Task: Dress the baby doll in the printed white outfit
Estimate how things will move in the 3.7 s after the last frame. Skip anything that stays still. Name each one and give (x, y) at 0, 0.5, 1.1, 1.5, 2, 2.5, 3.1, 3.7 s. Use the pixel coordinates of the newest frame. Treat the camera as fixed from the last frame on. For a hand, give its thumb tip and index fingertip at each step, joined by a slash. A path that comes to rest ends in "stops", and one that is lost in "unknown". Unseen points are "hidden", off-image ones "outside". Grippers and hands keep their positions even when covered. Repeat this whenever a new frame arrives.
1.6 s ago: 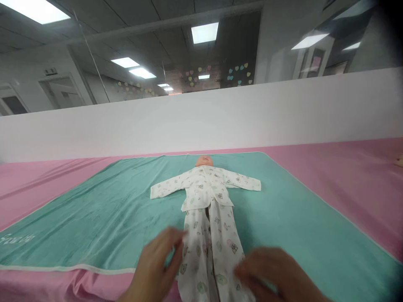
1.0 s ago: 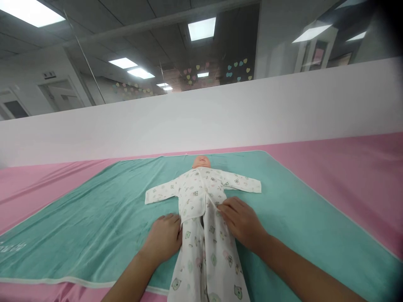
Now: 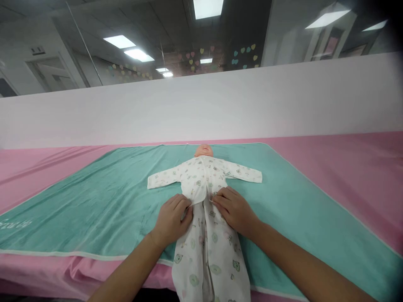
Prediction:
baby doll in printed white outfit: (205, 193) (205, 194) (207, 195) (208, 193) (207, 194) (205, 195) (208, 181) (210, 183)
left hand: (190, 207)/(191, 210) (187, 206)/(182, 217) (179, 288)/(191, 267) (176, 281)/(190, 255) unknown
right hand: (216, 203)/(212, 204) (232, 186)/(233, 197) (224, 206)/(233, 214) (231, 195)/(242, 204) (235, 188)/(241, 195) (226, 201)/(217, 200) (220, 164)/(218, 159) (223, 168)/(227, 164)

